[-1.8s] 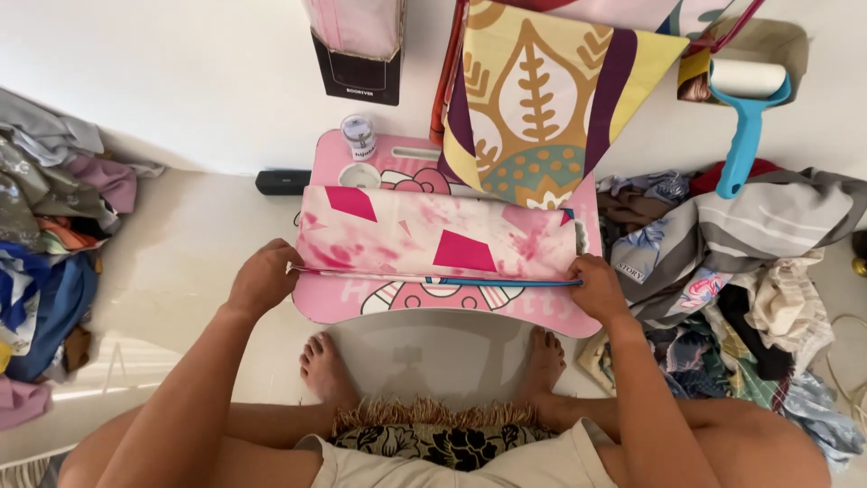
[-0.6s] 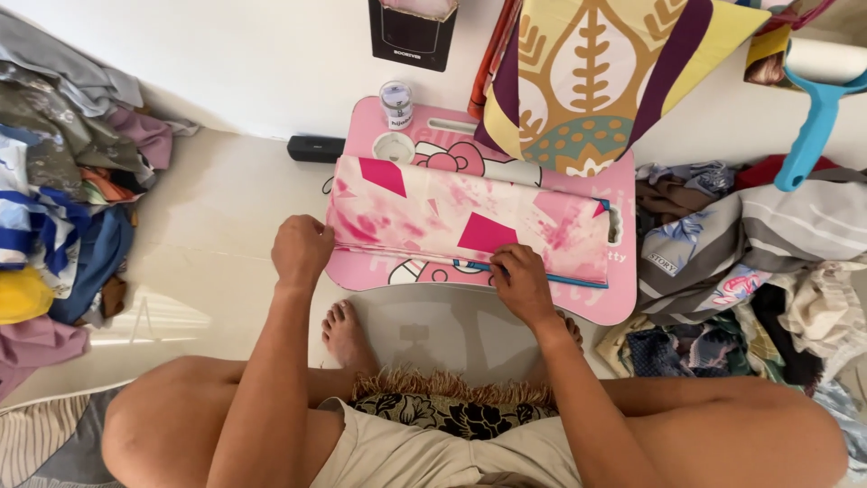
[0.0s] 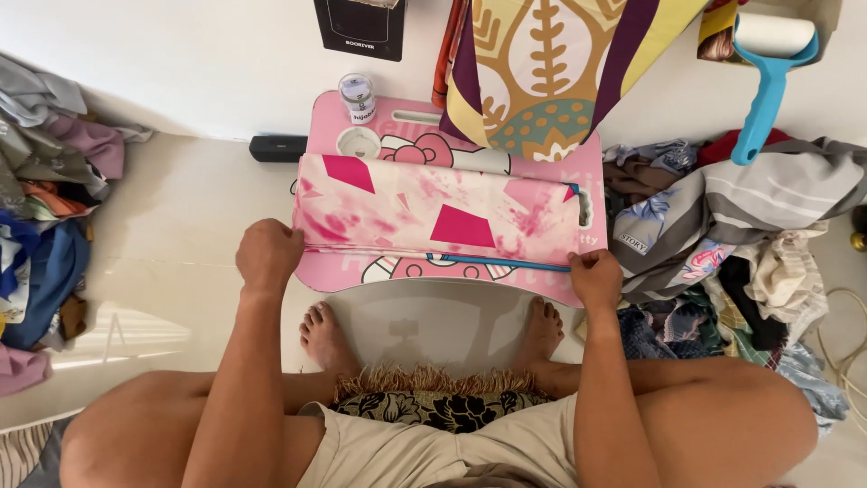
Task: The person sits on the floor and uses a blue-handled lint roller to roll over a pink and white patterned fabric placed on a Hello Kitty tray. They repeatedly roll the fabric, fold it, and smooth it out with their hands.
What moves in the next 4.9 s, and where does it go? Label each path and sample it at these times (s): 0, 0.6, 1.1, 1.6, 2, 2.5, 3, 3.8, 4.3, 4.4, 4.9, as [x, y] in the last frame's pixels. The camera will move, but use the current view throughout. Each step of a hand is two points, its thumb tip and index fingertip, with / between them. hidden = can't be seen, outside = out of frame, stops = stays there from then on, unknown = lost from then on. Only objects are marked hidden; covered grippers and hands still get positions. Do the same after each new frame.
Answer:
pink and white patterned fabric: [436, 213] [442, 214] [443, 214] [445, 217] [445, 218] [447, 223] [461, 231] [493, 221] [460, 217] stops
left hand: [292, 241]/[289, 242] [296, 244]/[287, 243] [295, 249]/[295, 247] [294, 251]/[296, 247] [296, 248]/[298, 246] [318, 229]/[308, 238] [426, 295]/[431, 278] [450, 299]/[462, 274] [413, 285]/[407, 286] [411, 287]/[404, 283] [408, 294]/[410, 275]
right hand: [572, 258]/[582, 261] [575, 252]/[586, 247] [445, 267]/[442, 254] [448, 270]/[442, 256] [427, 268]/[422, 253] [306, 220]/[325, 208] [340, 214]/[338, 187] [539, 227]/[554, 208] [488, 239]/[492, 212] [489, 233]/[484, 210] [510, 229]/[506, 211]

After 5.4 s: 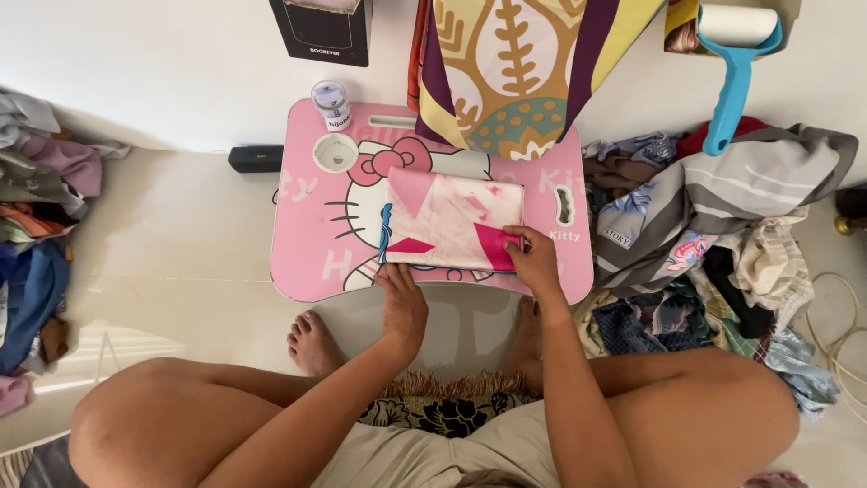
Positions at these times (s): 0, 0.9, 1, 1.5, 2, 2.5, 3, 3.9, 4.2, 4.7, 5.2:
left hand: [405, 297]/[400, 276] [396, 306]/[396, 288] [398, 304]/[396, 288] [399, 306]/[397, 290] [384, 332]/[395, 299] [413, 256]/[406, 256] [414, 230]/[412, 193] [419, 225]/[408, 191] [396, 197]/[396, 172] [398, 190]/[388, 179] [422, 217]/[417, 186]
right hand: [508, 248]/[504, 232] [513, 243]/[511, 225] [514, 244]/[511, 225] [516, 243]/[516, 221] [515, 242]/[513, 222] [522, 235]/[530, 215] [406, 217]/[417, 192] [465, 217]/[488, 188] [418, 226]/[434, 193] stops

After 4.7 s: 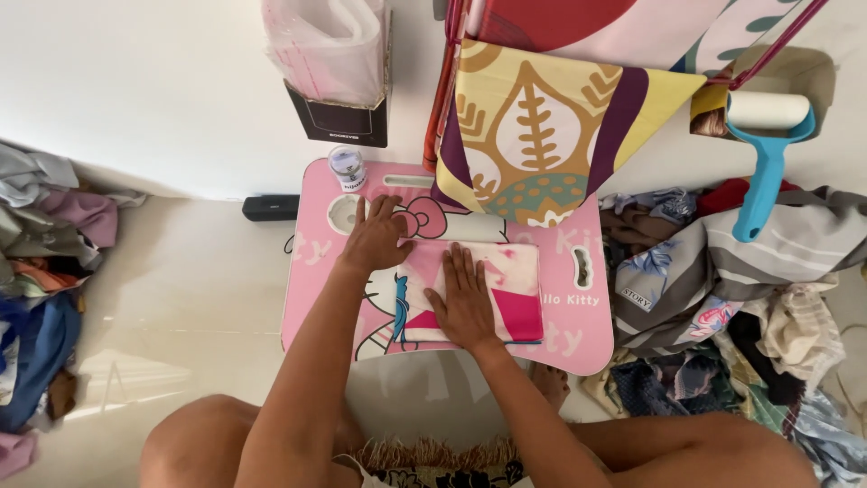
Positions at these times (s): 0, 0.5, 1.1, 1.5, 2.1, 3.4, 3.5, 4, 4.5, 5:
pink and white patterned fabric: [469, 291] [470, 293] [469, 292] [458, 298] [448, 311] [454, 283] stops
blue-handled lint roller: [767, 146] [767, 146] [767, 146] [767, 146] [749, 157] [537, 297] [535, 295] [458, 283] [459, 266] [509, 252]
left hand: [410, 249]/[401, 237] [435, 282]/[430, 250] [437, 286]/[423, 248] [423, 290]/[407, 252] [387, 299]/[372, 256] [389, 330]/[388, 318] [387, 320]/[385, 311] [379, 310]/[384, 295] [384, 288]/[385, 270] [394, 294]/[387, 264]
right hand: [426, 290]/[444, 253] [429, 290]/[444, 253] [506, 284]/[522, 251] [617, 299]/[610, 275] [737, 209]/[761, 191] [572, 303]/[560, 290] [567, 300]/[557, 286] [493, 290]/[481, 275] [491, 276]/[480, 254] [541, 266]/[531, 247]

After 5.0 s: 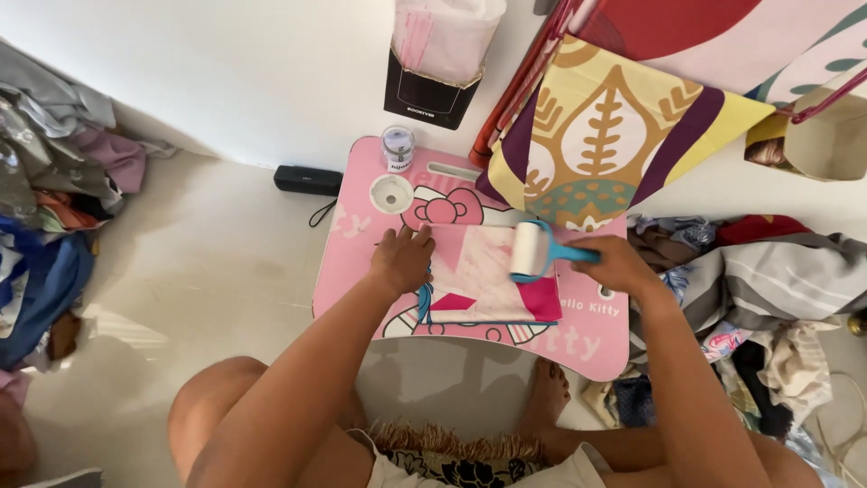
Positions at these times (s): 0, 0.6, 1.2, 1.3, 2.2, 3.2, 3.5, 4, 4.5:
pink and white patterned fabric: [489, 275] [487, 277] [488, 276] [488, 275] [490, 270] [530, 287] [530, 286] [529, 286] [522, 288]
blue-handled lint roller: [546, 252] [468, 261] [533, 284] [498, 288] [548, 262] [508, 320] [512, 261] [547, 264] [547, 317]
left hand: [427, 278]/[423, 248] [424, 302]/[424, 243] [425, 305]/[425, 245] [427, 308]/[425, 247] [447, 321]/[423, 262] [472, 330]/[466, 330] [473, 331]/[467, 331] [478, 328]/[466, 328] [500, 355]/[499, 335]
right hand: [575, 269]/[566, 250] [504, 277]/[492, 255] [569, 304]/[555, 282] [537, 306]/[519, 285] [574, 292]/[573, 268] [513, 353]/[518, 325] [512, 289]/[519, 269] [575, 291]/[568, 262] [580, 339]/[564, 314]

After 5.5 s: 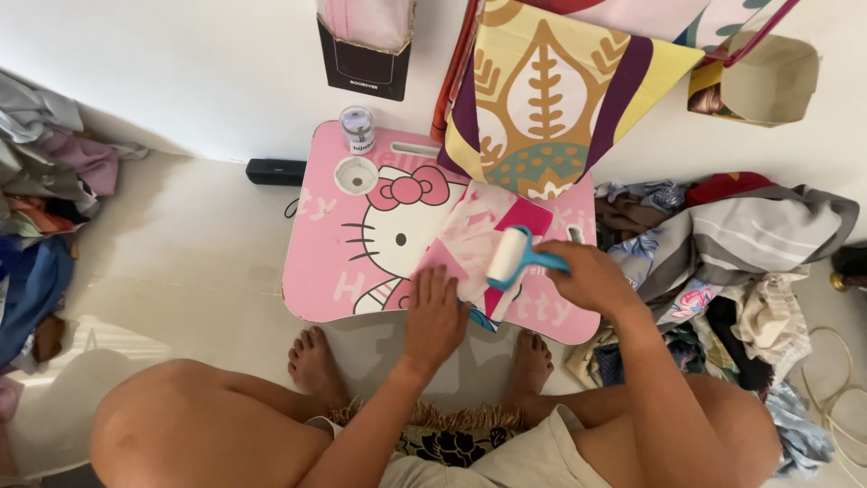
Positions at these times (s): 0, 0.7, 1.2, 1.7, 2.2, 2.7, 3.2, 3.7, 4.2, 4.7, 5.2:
pink and white patterned fabric: [484, 252] [484, 253] [485, 252] [495, 260] [499, 260] [502, 264] [500, 263] [496, 261] stops
blue-handled lint roller: [522, 258] [532, 238] [546, 230] [537, 244] [488, 298] [481, 216] [475, 278] [473, 222] [484, 261] [521, 289] [524, 213]
left hand: [468, 303]/[454, 281] [471, 307]/[442, 277] [467, 304]/[438, 276] [445, 300]/[434, 291] [451, 317]/[445, 326] [455, 313]/[449, 326] [454, 321]/[458, 327] [465, 318]/[461, 327] [465, 321]/[470, 327] [485, 316]/[489, 328] [473, 312]/[479, 324]
right hand: [552, 274]/[534, 255] [562, 252]/[544, 236] [577, 244]/[559, 226] [558, 275]/[550, 244] [495, 332]/[498, 304] [488, 244]/[491, 225] [477, 310]/[482, 289] [480, 253]/[483, 234] [488, 290]/[492, 270] [524, 316]/[529, 294] [535, 235]/[539, 219]

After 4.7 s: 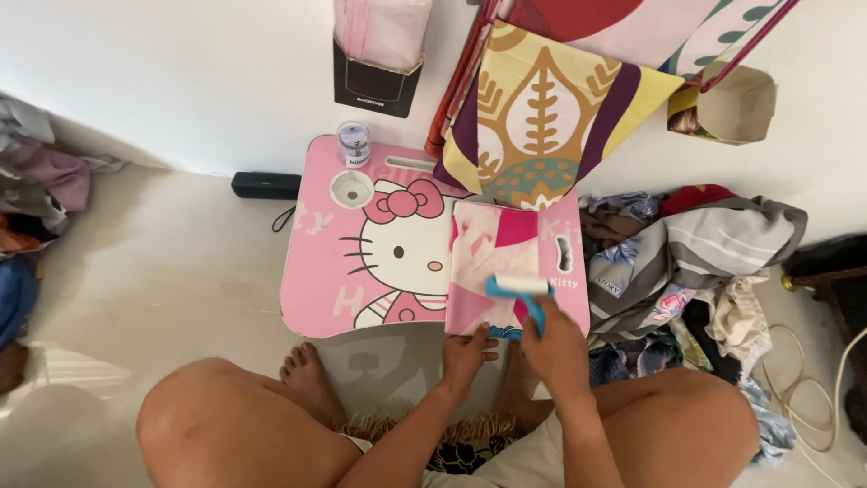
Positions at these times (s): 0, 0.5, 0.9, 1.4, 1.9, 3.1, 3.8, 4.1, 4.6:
pink and white patterned fabric: [494, 271] [492, 266] [453, 252] [451, 246] [450, 252] [452, 252] [445, 250] [443, 250] [425, 267]
blue-handled lint roller: [523, 293] [519, 223] [519, 246] [478, 265] [487, 253] [471, 226] [472, 250] [528, 239] [703, 143]
left hand: [486, 320]/[488, 333] [476, 316]/[481, 329] [401, 264]/[388, 253] [416, 301]/[403, 270] [408, 280]/[405, 262] [402, 277]/[395, 250] [410, 293]/[387, 251] [406, 290]/[384, 249] [387, 304]/[365, 263]
right hand: [527, 318]/[529, 298] [530, 243]/[533, 229] [546, 259]/[533, 237] [512, 268]/[494, 253] [519, 252]/[504, 241] [498, 224]/[483, 215] [504, 249]/[488, 239] [557, 246]/[546, 231] [730, 199]/[745, 161]

